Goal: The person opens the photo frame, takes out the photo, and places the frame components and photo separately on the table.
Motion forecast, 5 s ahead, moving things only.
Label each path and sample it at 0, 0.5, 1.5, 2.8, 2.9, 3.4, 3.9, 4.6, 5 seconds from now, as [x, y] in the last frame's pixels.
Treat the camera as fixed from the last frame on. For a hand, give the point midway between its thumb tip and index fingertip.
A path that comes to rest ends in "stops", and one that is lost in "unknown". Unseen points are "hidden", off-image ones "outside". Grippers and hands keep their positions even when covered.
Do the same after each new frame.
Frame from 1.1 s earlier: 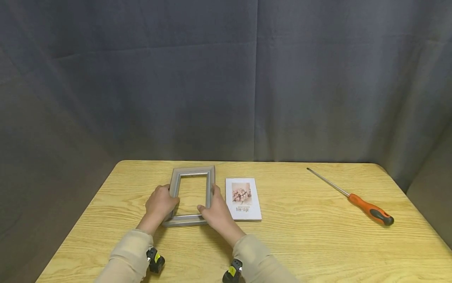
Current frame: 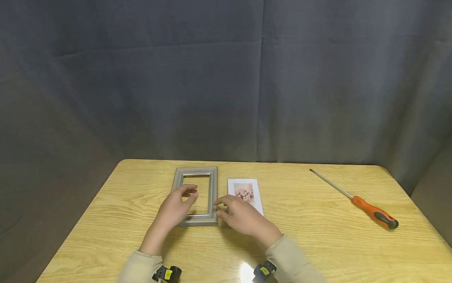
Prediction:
flower photo with white border: [245, 197] [245, 197] [245, 197] [245, 199] [245, 199] [243, 200] [244, 200] [235, 202] [230, 200]
left hand: [200, 187] [215, 195] [180, 189] [182, 190] stops
right hand: [217, 204] [233, 200] [240, 209] [241, 207] [237, 209] [233, 217] [234, 216] [226, 211] [226, 206]

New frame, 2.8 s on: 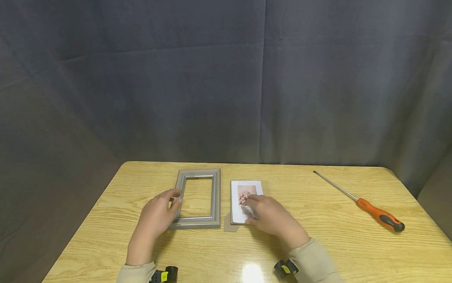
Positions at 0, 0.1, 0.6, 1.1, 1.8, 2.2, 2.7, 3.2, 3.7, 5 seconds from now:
flower photo with white border: [248, 201] [248, 201] [247, 202] [247, 202] [238, 204] [233, 202] [233, 201] [246, 196] [264, 181] [253, 194]
right hand: [244, 210] [240, 211] [236, 219] [237, 219] [229, 213] [230, 208] [239, 199] [259, 180] [276, 172] [249, 206]

